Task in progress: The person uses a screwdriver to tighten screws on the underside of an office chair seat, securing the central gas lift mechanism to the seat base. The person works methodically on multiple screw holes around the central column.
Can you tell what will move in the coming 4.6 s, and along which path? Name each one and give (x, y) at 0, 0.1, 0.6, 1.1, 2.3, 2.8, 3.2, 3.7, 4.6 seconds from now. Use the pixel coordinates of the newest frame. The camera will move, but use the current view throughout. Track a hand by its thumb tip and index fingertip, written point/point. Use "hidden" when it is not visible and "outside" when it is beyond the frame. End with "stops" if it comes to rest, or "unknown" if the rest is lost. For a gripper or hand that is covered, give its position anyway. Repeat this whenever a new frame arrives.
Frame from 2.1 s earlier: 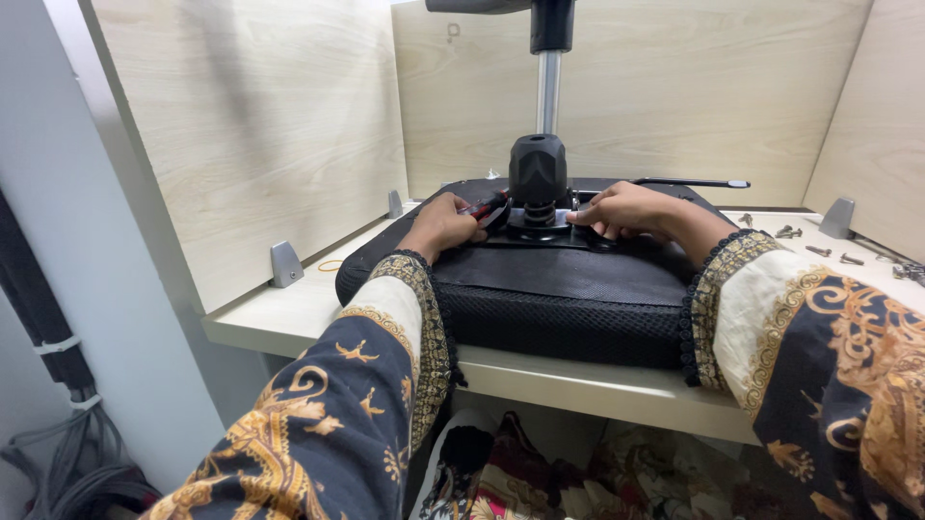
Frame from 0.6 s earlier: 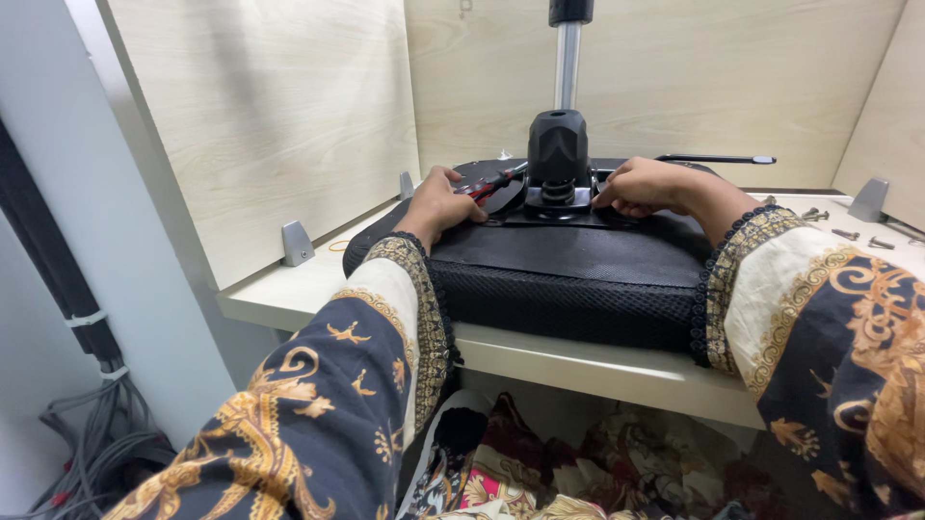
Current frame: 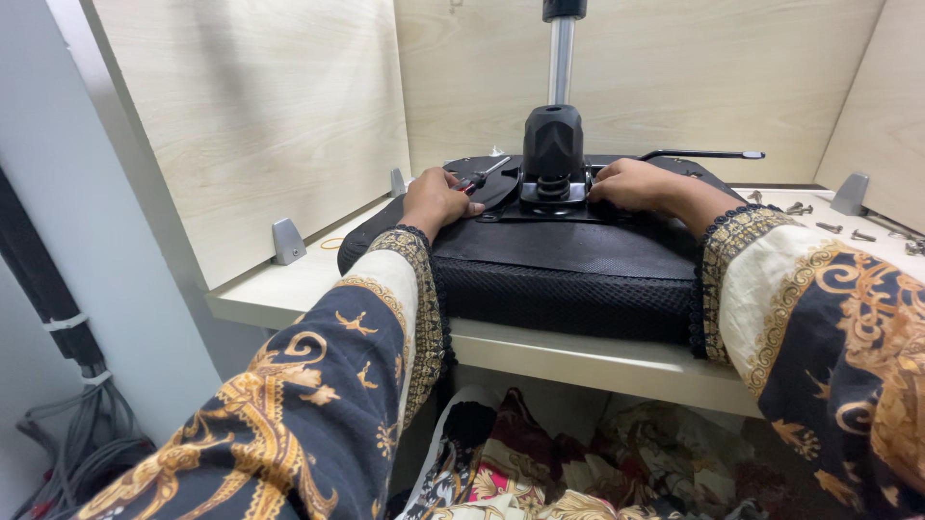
red and black screwdriver: (474, 181) (473, 182) (471, 184) (468, 184) (464, 174) (587, 121) (622, 154) (585, 175) (629, 186)
left hand: (481, 211)/(452, 188) (481, 210)/(453, 187) (483, 212)/(455, 194) (479, 212)/(446, 191) (476, 191)/(460, 195) (584, 147)/(572, 120) (608, 181)/(599, 154) (582, 197)/(580, 194) (626, 202)/(610, 198)
right hand: (591, 194)/(593, 201) (592, 194)/(594, 200) (592, 194)/(596, 206) (586, 195)/(595, 208) (587, 201)/(597, 211) (615, 190)/(618, 203) (662, 185)/(645, 186) (635, 217)/(639, 201) (636, 196)/(643, 191)

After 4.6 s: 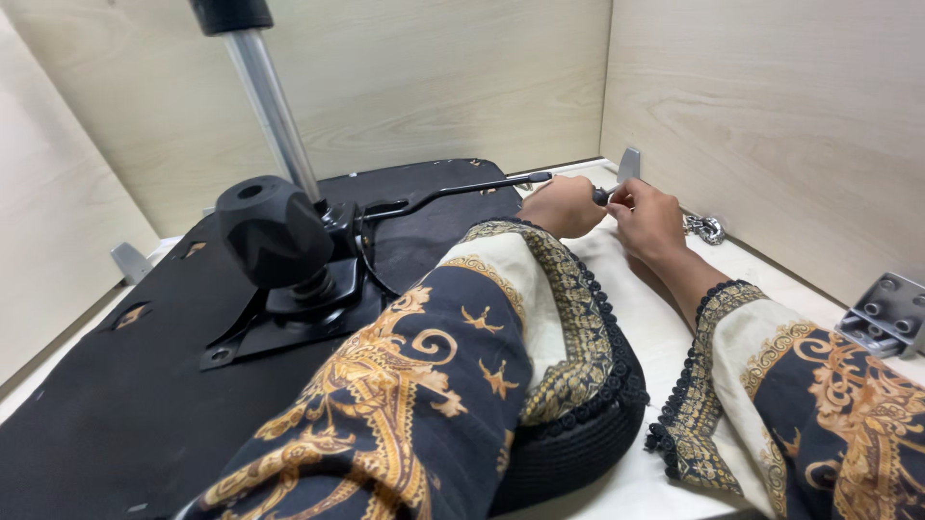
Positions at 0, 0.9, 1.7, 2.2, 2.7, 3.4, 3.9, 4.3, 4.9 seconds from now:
red and black screwdriver: (598, 196) (566, 181) (568, 182) (570, 190) (577, 191) (607, 151) (670, 101) (657, 103) (654, 106)
small metal screw: hidden (621, 199) (589, 219) (586, 225) (585, 225) (585, 224) (587, 223) stops
left hand: (596, 212)/(581, 209) (570, 188)/(566, 200) (571, 186)/(570, 200) (575, 196)/(572, 206) (580, 202)/(571, 200) (502, 130)/(559, 146) (580, 231)/(582, 208) (587, 233)/(588, 215) (591, 232)/(590, 215)
right hand: (606, 206)/(612, 201) (637, 197)/(631, 183) (597, 221)/(587, 208) (592, 233)/(590, 220) (593, 228)/(600, 197) (614, 158)/(616, 154) (628, 131)/(642, 126) (616, 137)/(629, 130) (617, 140)/(628, 133)

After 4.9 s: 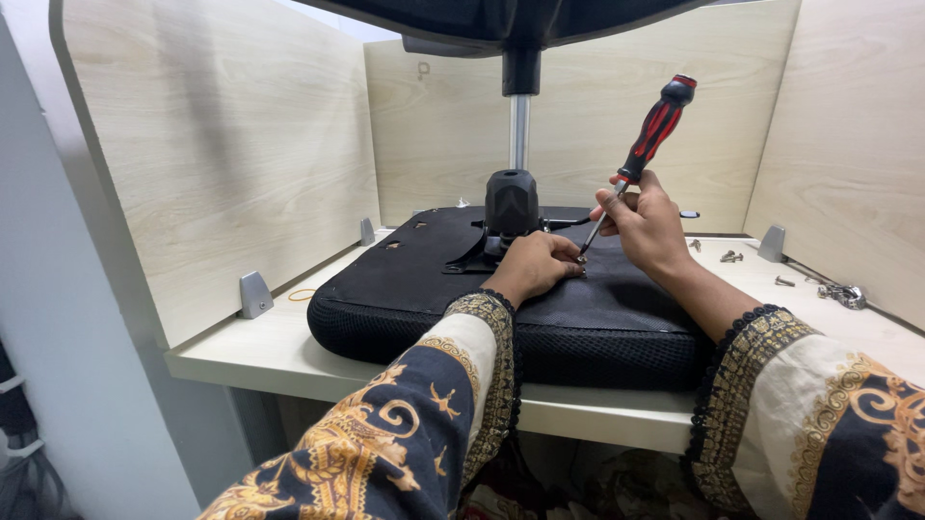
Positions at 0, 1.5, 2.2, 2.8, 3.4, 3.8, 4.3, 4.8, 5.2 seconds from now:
red and black screwdriver: (636, 160) (613, 163) (604, 157) (604, 158) (612, 162) (606, 161) stops
left hand: (578, 271)/(577, 255) (590, 256)/(583, 253) (590, 269)/(578, 257) (583, 273)/(573, 253) (579, 271)/(571, 251) (582, 269)/(574, 251) (586, 273)/(572, 258) (580, 264)/(580, 245) (591, 270)/(588, 252)
right hand: (603, 189)/(613, 182) (594, 175)/(600, 175) (583, 144)/(615, 136) (578, 159)/(607, 148) (585, 169)/(606, 164) (584, 176)/(607, 171) (576, 172)/(610, 171) (590, 159)/(596, 154) (589, 150)/(599, 145)

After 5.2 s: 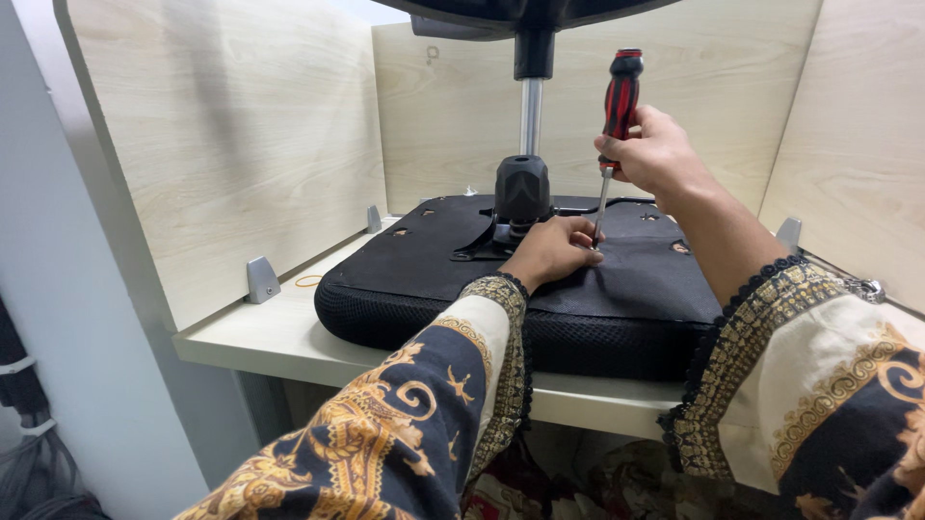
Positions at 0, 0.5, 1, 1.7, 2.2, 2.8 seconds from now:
red and black screwdriver: (613, 146) (633, 155) (602, 223) (604, 227) (604, 220) (660, 142)
left hand: (598, 258)/(596, 240) (600, 260)/(585, 248) (592, 258)/(600, 244) (592, 248)/(587, 246) (593, 248)/(604, 234) (591, 261)/(578, 228)
right hand: (601, 135)/(611, 131) (613, 157)/(627, 143) (603, 231)/(614, 226) (601, 239)/(614, 229) (604, 227)/(618, 221) (648, 130)/(662, 129)

